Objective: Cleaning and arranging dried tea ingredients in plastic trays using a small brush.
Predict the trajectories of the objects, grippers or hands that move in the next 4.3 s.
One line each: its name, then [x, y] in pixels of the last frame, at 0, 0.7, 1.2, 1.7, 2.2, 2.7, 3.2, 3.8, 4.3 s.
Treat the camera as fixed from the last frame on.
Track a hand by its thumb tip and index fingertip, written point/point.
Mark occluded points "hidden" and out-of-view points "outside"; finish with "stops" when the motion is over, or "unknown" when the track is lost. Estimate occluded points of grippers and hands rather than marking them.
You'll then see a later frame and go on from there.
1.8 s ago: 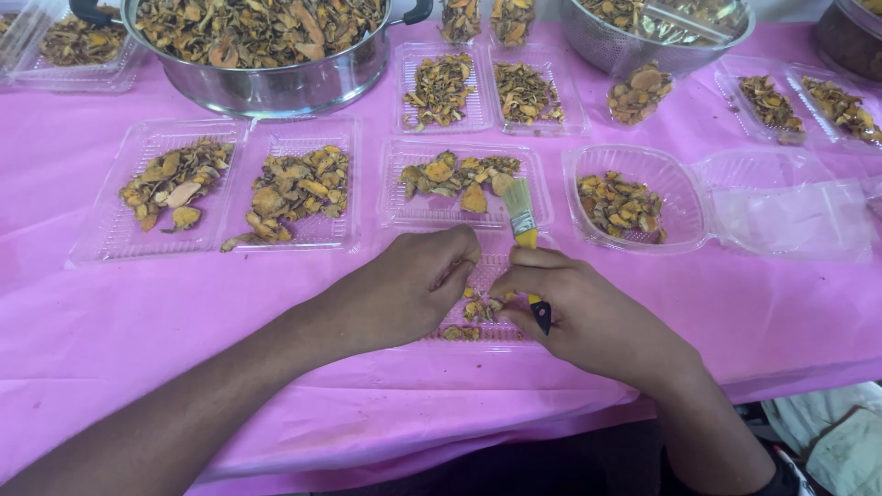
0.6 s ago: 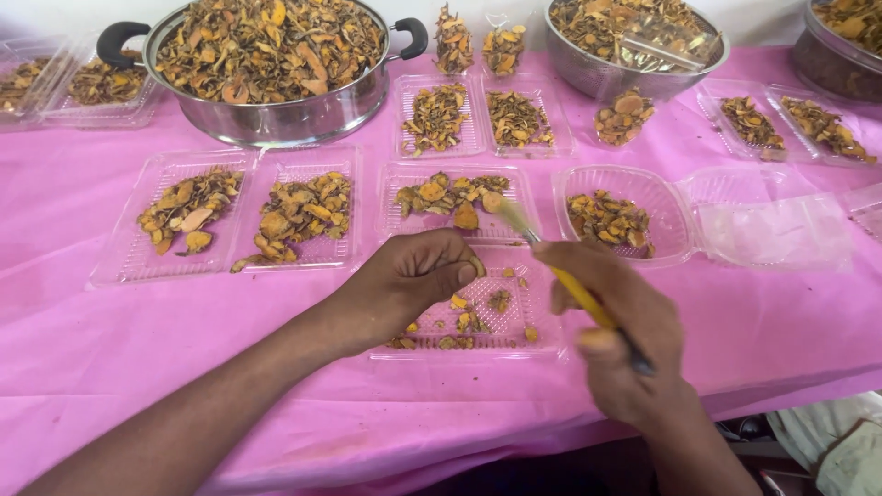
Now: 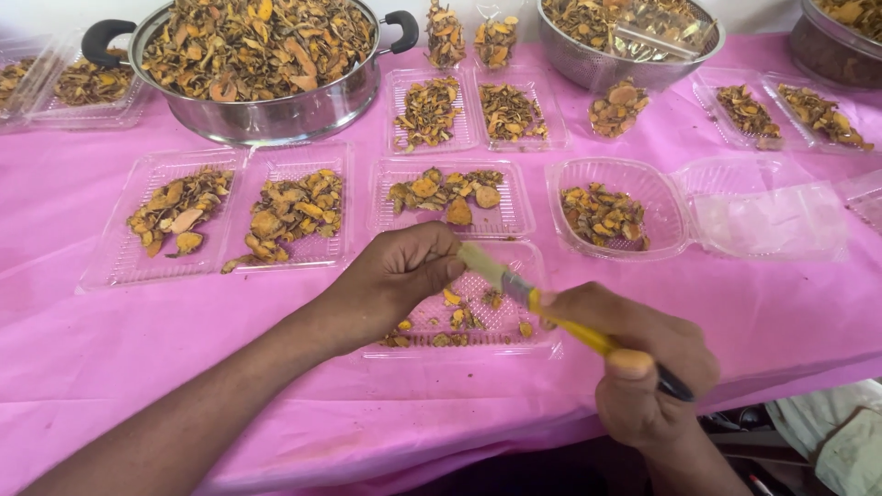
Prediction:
small yellow-handled brush: [565, 317] [510, 277] [575, 302] [547, 363] [563, 277] [674, 191] [601, 240] [516, 286] [511, 280]
small yellow-brown dried piece: [472, 269] [476, 278] [468, 270] [462, 251] [485, 278] hidden hidden hidden hidden
small brown dried piece: hidden hidden hidden hidden hidden hidden hidden [459, 281] [475, 289]
left hand: [463, 262]/[436, 283] [471, 274]/[468, 295] [461, 260]/[446, 282] [451, 244]/[445, 263] [471, 275]/[468, 295] [480, 328]/[472, 298] [458, 325]/[441, 323] [443, 307]/[445, 306] [470, 285]/[465, 297]
right hand: [641, 359]/[564, 304] [484, 287]/[480, 276] [580, 311]/[561, 281] [571, 373]/[536, 334] [543, 314]/[528, 282] [635, 212]/[634, 211] [593, 260]/[573, 248] [510, 312]/[483, 299] [483, 302]/[476, 293]

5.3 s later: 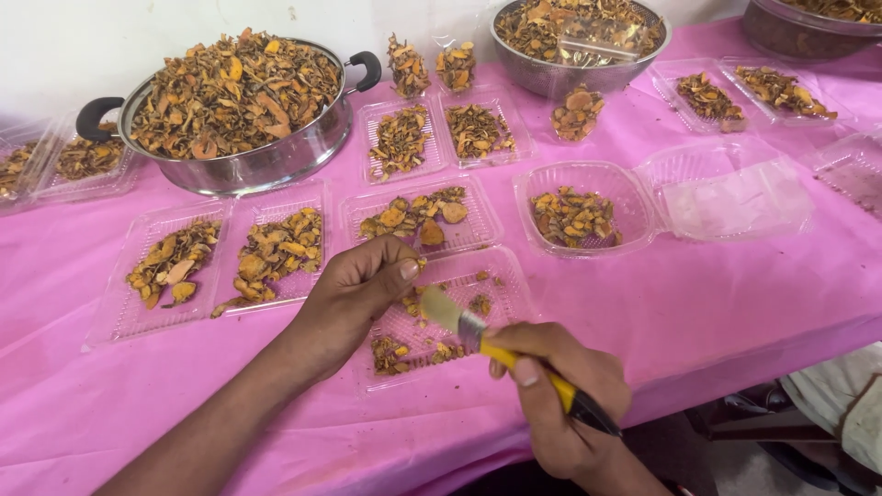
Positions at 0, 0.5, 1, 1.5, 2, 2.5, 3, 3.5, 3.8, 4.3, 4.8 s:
small yellow-handled brush: [510, 355] [509, 342] [465, 292] [471, 292] [507, 304] [497, 346] [480, 285] [604, 186] [580, 206] [503, 298] [488, 294]
small brown dried piece: [420, 262] [425, 290] [431, 321] [437, 309] [432, 290] [414, 273] [442, 309] hidden hidden hidden hidden
small orange dried slice: hidden hidden hidden hidden hidden hidden hidden hidden hidden [440, 289] [451, 311]
left hand: [414, 265]/[399, 291] [419, 271]/[416, 291] [430, 307]/[427, 327] [428, 300]/[434, 325] [426, 285]/[408, 316] [415, 275]/[416, 302] [433, 296]/[431, 329] [423, 334]/[417, 317] [424, 331]/[414, 318] [437, 294]/[416, 312] [437, 304]/[423, 329]
right hand: [525, 359]/[494, 334] [527, 356]/[501, 325] [446, 324]/[431, 298] [464, 314]/[444, 297] [512, 321]/[495, 285] [521, 363]/[491, 326] [461, 307]/[450, 301] [574, 202]/[570, 197] [563, 215]/[556, 208] [484, 322]/[473, 311] [457, 321]/[456, 312]

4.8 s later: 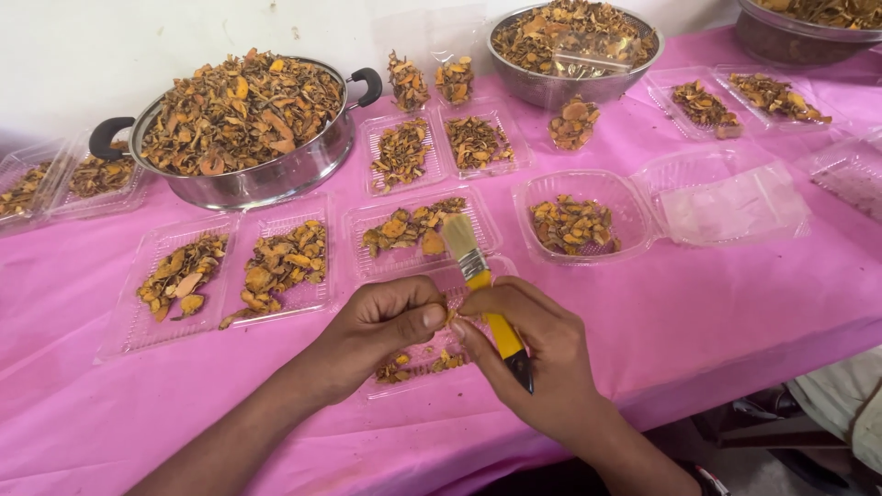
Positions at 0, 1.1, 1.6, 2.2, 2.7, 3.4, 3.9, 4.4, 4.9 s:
small yellow-handled brush: [488, 300] [489, 316] [536, 336] [531, 357] [526, 357] [535, 315] [514, 323] [518, 318] [514, 331]
small orange dried slice: [452, 317] [449, 321] [440, 300] [434, 294] [434, 298] [435, 303] [450, 329] [457, 333] [460, 335]
left hand: [439, 311]/[426, 335] [445, 324]/[444, 337] [431, 296]/[421, 314] [424, 287]/[418, 307] [427, 293]/[429, 307] [425, 299]/[421, 317] [440, 322]/[436, 340] [448, 327]/[454, 347] [451, 330]/[474, 325]
right hand: [457, 327]/[456, 318] [457, 322]/[453, 319] [543, 343]/[530, 312] [542, 368]/[514, 342] [534, 368]/[513, 333] [497, 342]/[479, 315] [450, 342]/[458, 334] [451, 339]/[459, 326] [462, 348]/[460, 337]

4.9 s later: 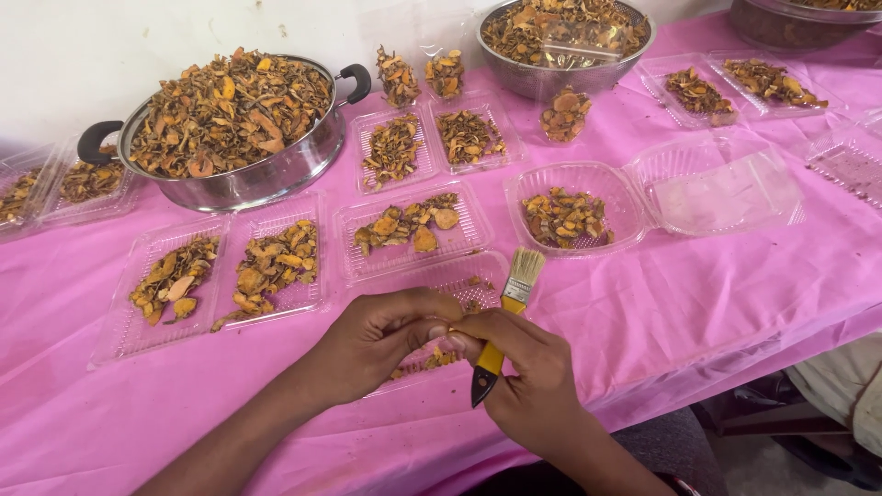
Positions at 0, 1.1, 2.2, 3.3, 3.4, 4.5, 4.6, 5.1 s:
small yellow-handled brush: [504, 325] [494, 323] [511, 299] [508, 344] [492, 343] [546, 163] [544, 173] [535, 206]
small orange dried slice: [451, 331] [442, 327] [411, 276] hidden hidden hidden hidden hidden
left hand: [442, 326]/[466, 321] [436, 320]/[431, 334] [405, 284]/[390, 300] [408, 281]/[398, 299] [409, 285]/[396, 301] [416, 297]/[425, 289] [416, 299]/[426, 290] [416, 304]/[430, 300]
right hand: [453, 344]/[451, 332] [445, 341]/[446, 332] [535, 315]/[491, 271] [535, 370]/[491, 328] [524, 378]/[479, 331] [525, 190]/[528, 186] [531, 200]/[535, 191] [538, 240]/[531, 232]

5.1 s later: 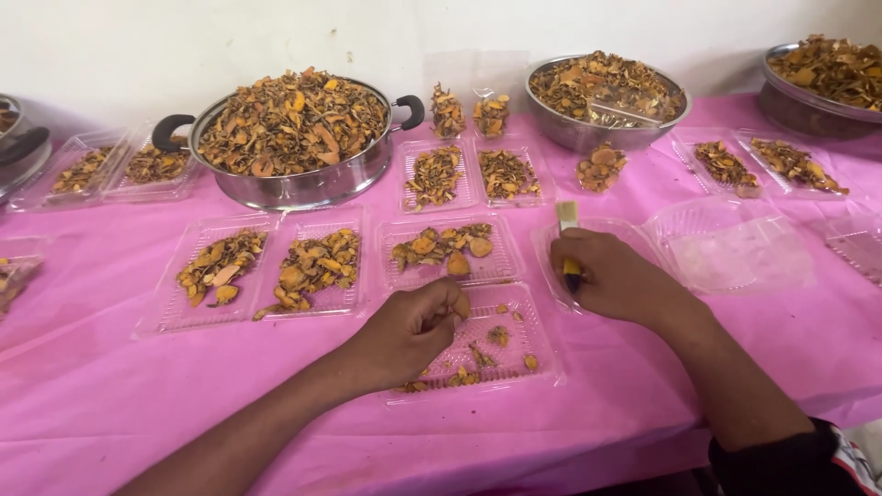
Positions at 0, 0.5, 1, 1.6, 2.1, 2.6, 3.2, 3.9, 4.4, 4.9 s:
small yellow-handled brush: [569, 248] [582, 241] [484, 312] [497, 296] [497, 300] [478, 311] [452, 327] [493, 288] [510, 299] [512, 299]
left hand: [450, 323]/[463, 321] [441, 328]/[439, 324] [446, 343]/[443, 331] [436, 334]/[439, 333] [435, 333]/[436, 332] [437, 324]/[445, 319] [415, 307]/[430, 290] [448, 304]/[448, 317] [456, 308]/[447, 326] [460, 309]/[451, 328]
right hand: [568, 280]/[563, 272] [573, 264]/[564, 261] [485, 367]/[478, 362] [496, 350]/[477, 329] [503, 352]/[490, 337] [460, 367]/[448, 339] [437, 382]/[430, 370] [471, 328]/[449, 313] [478, 331]/[462, 313] [501, 337]/[465, 306]

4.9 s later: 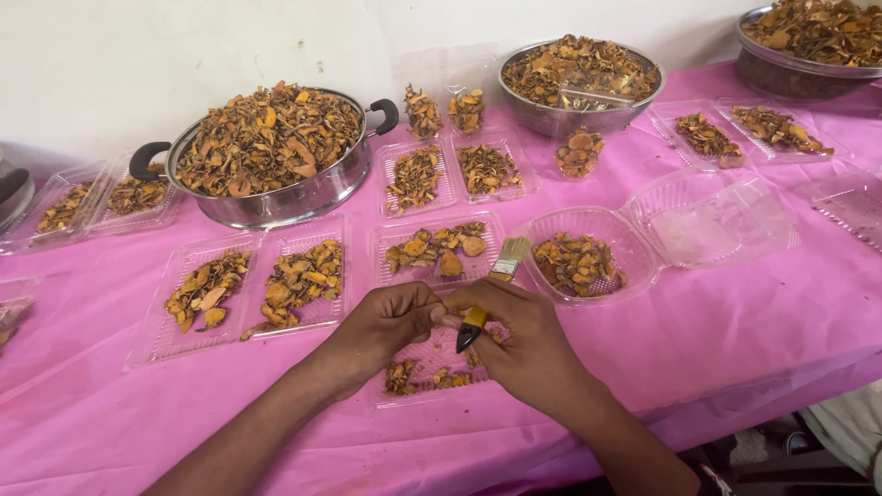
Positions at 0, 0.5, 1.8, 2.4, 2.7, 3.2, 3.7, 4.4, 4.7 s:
small yellow-handled brush: [491, 293] [494, 302] [541, 327] [528, 354] [535, 355] [512, 299] [480, 306] [485, 299] [514, 344]
left hand: [442, 309]/[434, 328] [435, 318]/[439, 321] [438, 314]/[431, 320] [433, 309]/[429, 310] [434, 310]/[426, 318] [432, 320]/[426, 328] [426, 331]/[428, 331] [441, 329]/[438, 338] [430, 298]/[419, 319]
right hand: [484, 332]/[443, 306] [472, 327]/[457, 325] [519, 344]/[509, 335] [540, 373]/[512, 356] [545, 363]/[517, 346] [516, 342]/[467, 341] [476, 358]/[471, 358] [460, 321]/[452, 313] [544, 372]/[496, 332]

